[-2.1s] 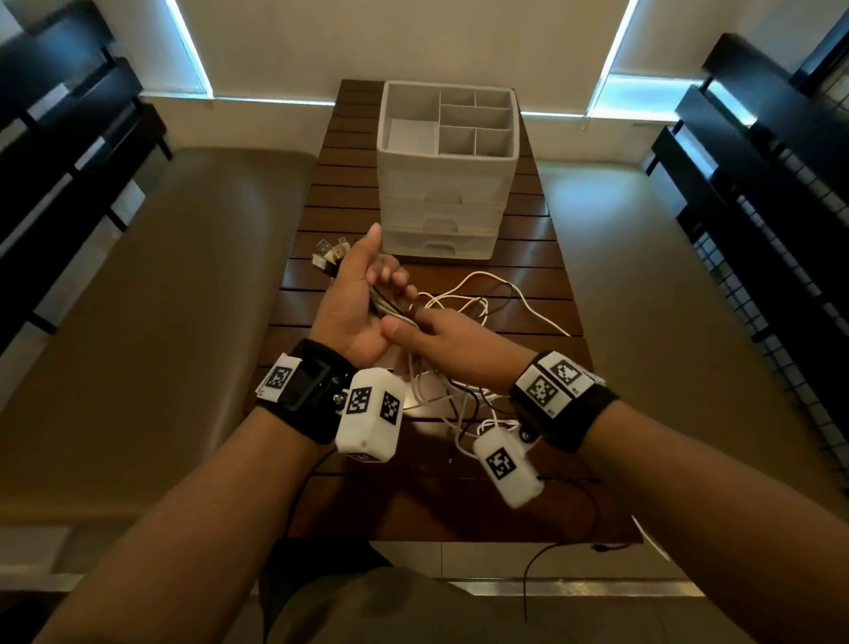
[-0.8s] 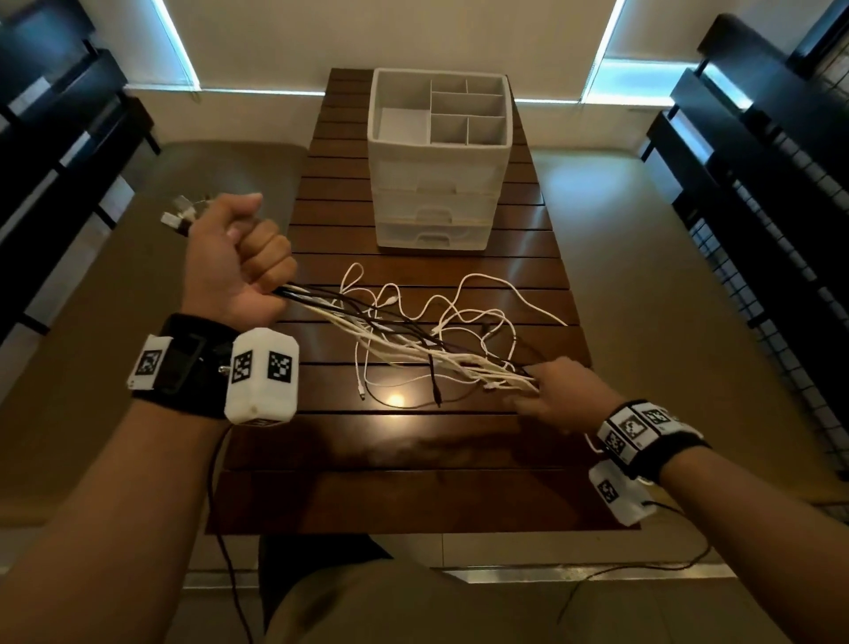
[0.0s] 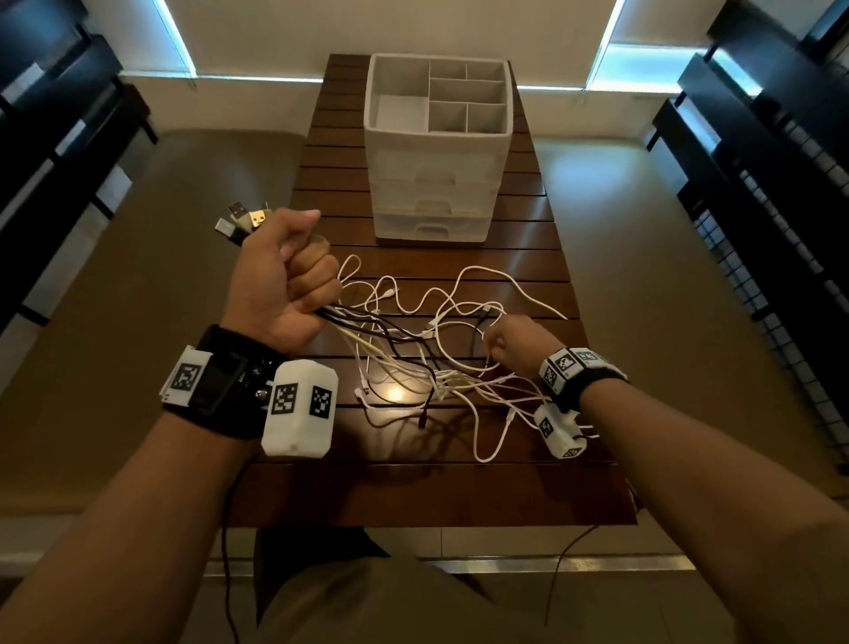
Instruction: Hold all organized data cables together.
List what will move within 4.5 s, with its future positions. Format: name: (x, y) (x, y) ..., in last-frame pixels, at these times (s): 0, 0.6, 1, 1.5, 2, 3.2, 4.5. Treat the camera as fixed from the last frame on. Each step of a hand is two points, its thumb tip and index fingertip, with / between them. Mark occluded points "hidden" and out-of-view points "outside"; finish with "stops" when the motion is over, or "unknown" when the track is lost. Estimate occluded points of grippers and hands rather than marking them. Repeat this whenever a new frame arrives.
thin black cable: (475, 325) (468, 304) (504, 296) (512, 262) (502, 302) (446, 324) (541, 231)
left hand: (318, 217)/(283, 258) (319, 222)/(287, 261) (311, 207)/(274, 253) (319, 208)/(284, 252) (312, 217)/(277, 263) (301, 213)/(269, 259) (320, 223)/(287, 265)
right hand: (494, 351)/(490, 358) (475, 298)/(482, 303) (598, 315)/(603, 319) (577, 252)/(577, 266) (543, 287)/(547, 284) (442, 315)/(423, 307) (506, 144)/(464, 112)

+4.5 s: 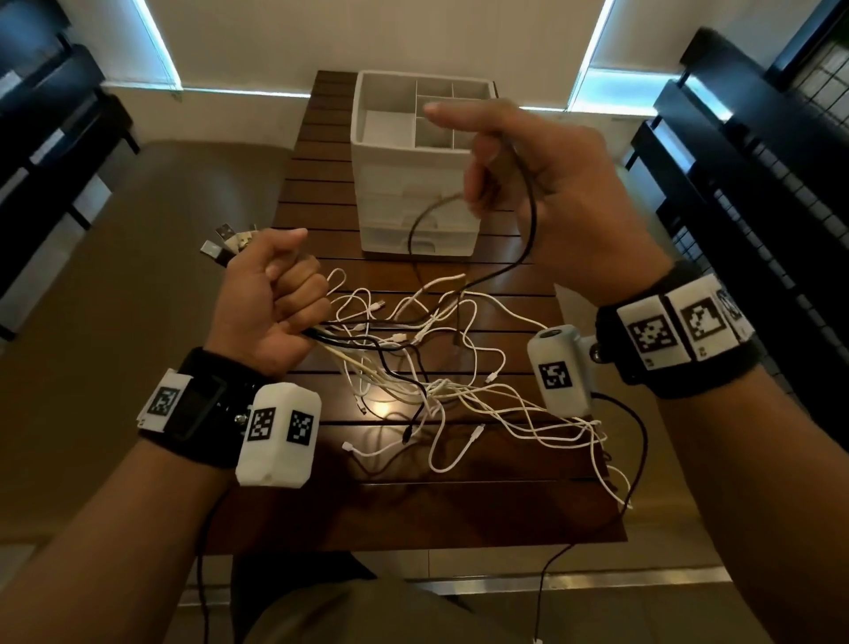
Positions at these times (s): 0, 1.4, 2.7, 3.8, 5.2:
bundle of black and white data cables: (385, 369) (379, 385) (373, 390) (361, 340) (379, 367)
thin black cable: (528, 246) (390, 326) (413, 270) hidden hidden
left hand: (303, 236)/(268, 278) (376, 269)/(357, 279) (326, 254)/(321, 274) (304, 227)/(255, 269) (326, 223)/(373, 265)
right hand: (493, 159)/(451, 127) (385, 298)/(398, 300) (480, 233)/(454, 227) (374, 363)/(385, 371) (347, 251)/(339, 205)

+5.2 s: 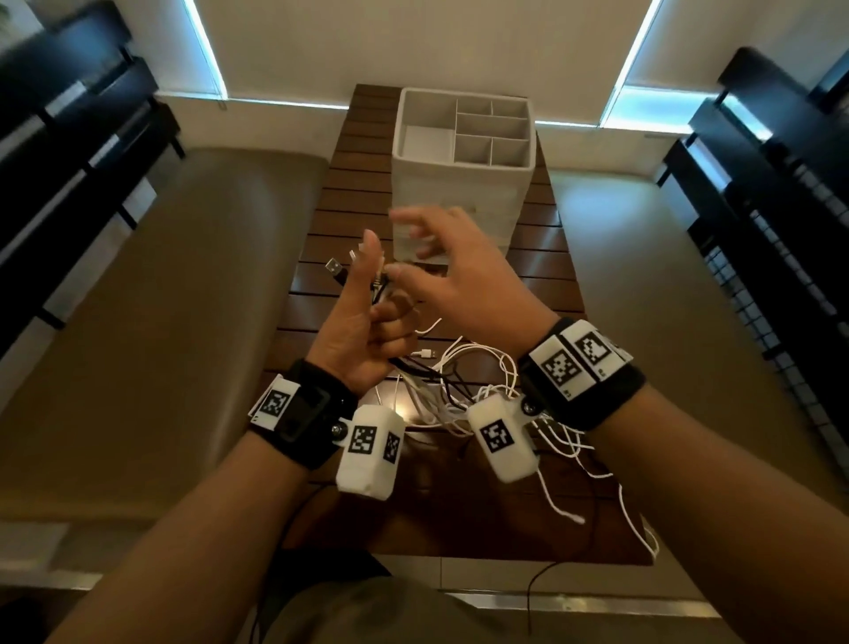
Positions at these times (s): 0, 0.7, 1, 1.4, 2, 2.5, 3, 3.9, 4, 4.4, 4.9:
bundle of black and white data cables: (422, 376) (418, 386) (419, 360) (399, 345) (416, 364) (422, 406) (414, 400) (425, 357) (422, 359) (418, 367) (415, 373)
white data cable: (483, 369) (483, 369) (483, 369) (483, 369) (483, 369) (483, 369) (473, 345) (448, 271) (470, 276) (493, 177) (481, 295)
left hand: (381, 238)/(419, 278) (408, 312)/(427, 308) (419, 278)/(414, 280) (349, 218)/(333, 272) (330, 233)/(296, 280) (345, 273)/(313, 311) (348, 271)/(310, 306) (339, 211)/(357, 228) (319, 214)/(331, 239) (320, 233)/(330, 252) (310, 239)/(323, 264)
right hand: (396, 264)/(390, 220) (332, 274)/(350, 303) (381, 205)/(375, 183) (405, 376)/(429, 389) (485, 414)/(520, 431) (525, 346)/(507, 368) (462, 326)/(459, 325) (471, 290)/(478, 298) (503, 289)/(513, 296) (517, 173)/(513, 182) (598, 379)/(605, 372)

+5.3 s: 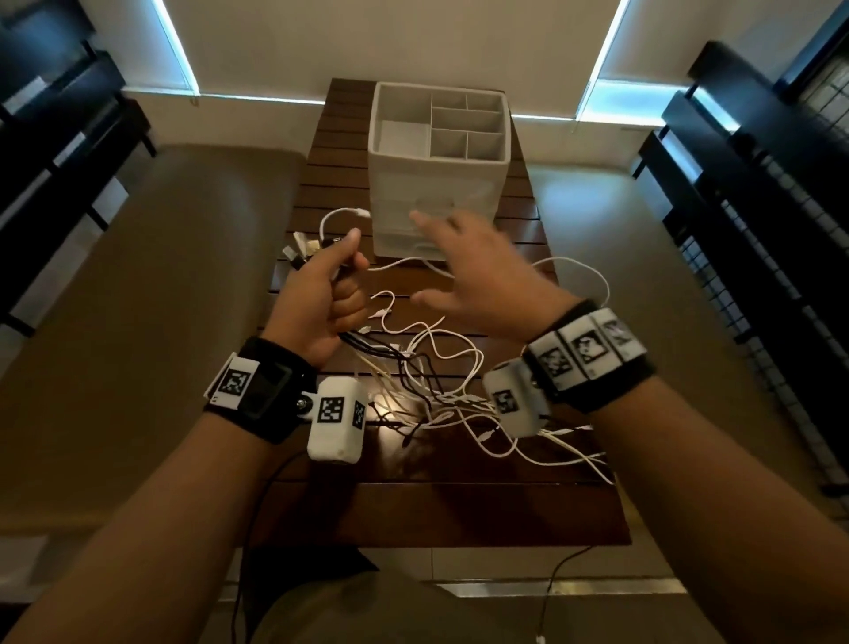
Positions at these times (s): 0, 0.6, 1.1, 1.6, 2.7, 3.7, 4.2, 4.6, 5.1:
bundle of black and white data cables: (401, 374) (406, 362) (392, 333) (387, 337) (338, 281) (410, 331) (407, 343) (444, 360) (431, 330)
white data cable: (444, 271) (402, 287) (393, 280) (400, 291) hidden hidden hidden hidden hidden
left hand: (354, 235)/(360, 266) (363, 224)/(369, 257) (389, 229)/(366, 244) (406, 234)/(387, 254) (314, 204)/(311, 249) (297, 209)/(266, 251) (275, 194)/(244, 242) (334, 237)/(304, 280) (305, 163)/(276, 214)
right hand: (414, 299)/(416, 216) (407, 311)/(410, 275) (407, 302)/(397, 302) (377, 315)/(376, 316) (316, 287)/(325, 285) (521, 364)/(519, 378) (510, 420)/(538, 424) (569, 418)/(592, 426) (533, 401)/(554, 422)

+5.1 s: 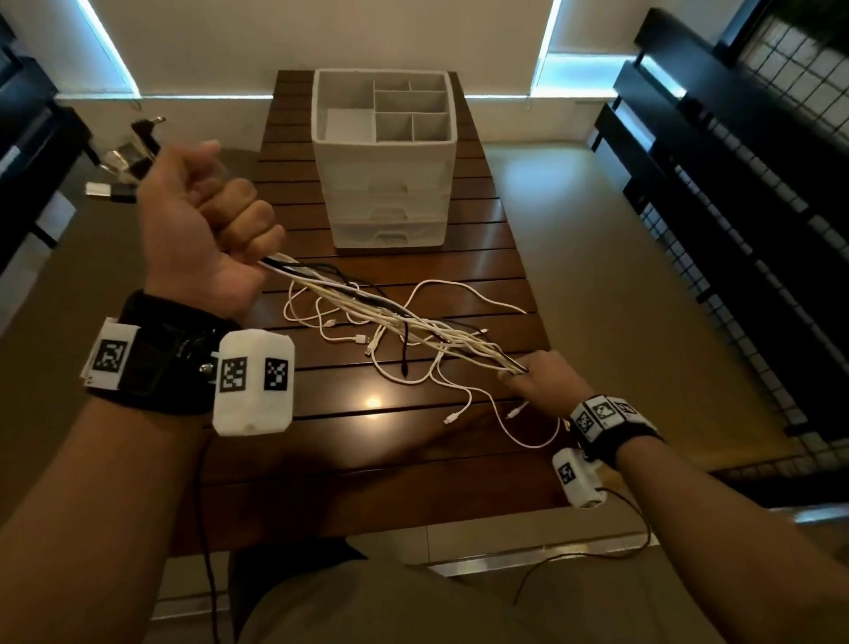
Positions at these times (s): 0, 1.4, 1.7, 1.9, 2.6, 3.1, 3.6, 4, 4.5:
bundle of black and white data cables: (385, 313) (412, 323) (367, 308) (316, 316) (362, 324) (313, 324) (310, 344) (341, 366) (325, 367)
left hand: (225, 151)/(198, 206) (292, 141)/(249, 193) (301, 143)/(248, 201) (252, 171)/(203, 238) (162, 175)/(118, 237) (233, 177)/(192, 236) (182, 212)/(148, 266) (271, 244)/(233, 284) (279, 259)/(249, 289)
right hand: (499, 375)/(520, 393) (521, 416)/(523, 362) (341, 369)/(333, 312) (294, 340)/(317, 357) (502, 363)/(539, 382) (288, 370)/(289, 277) (378, 397)/(410, 404) (371, 300)/(371, 304) (355, 335)/(359, 327)

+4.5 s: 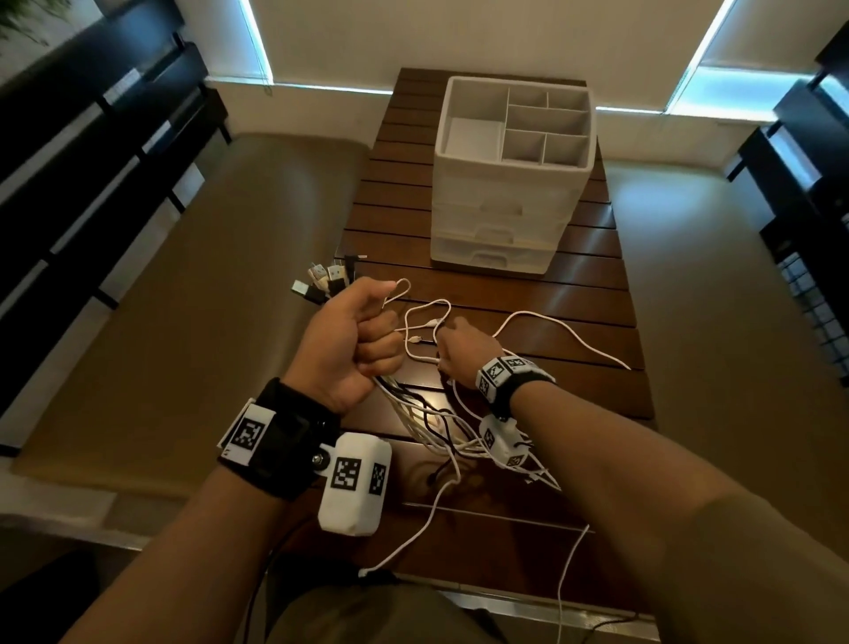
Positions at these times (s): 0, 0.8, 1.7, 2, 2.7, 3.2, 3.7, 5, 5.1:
bundle of black and white data cables: (422, 414) (464, 403) (463, 383) (464, 387) (461, 365) (457, 360) (442, 371) (452, 415) (443, 420)
white data cable: (435, 339) (555, 281) (455, 304) (443, 338) hidden hidden hidden hidden hidden
left hand: (393, 287)/(362, 320) (404, 255)/(375, 294) (462, 260)/(471, 276) (433, 241)/(425, 292) (423, 244)/(381, 301) (331, 203)/(281, 257) (257, 174)/(212, 238) (374, 296)/(343, 332) (384, 302)/(354, 334)
right hand: (440, 358)/(444, 349) (525, 89)/(513, 108) (442, 292)/(450, 302) (454, 337)/(463, 342) (455, 378)/(476, 394) (560, 433)/(581, 423) (604, 433)/(614, 441) (474, 331)/(487, 332) (466, 318)/(474, 317)

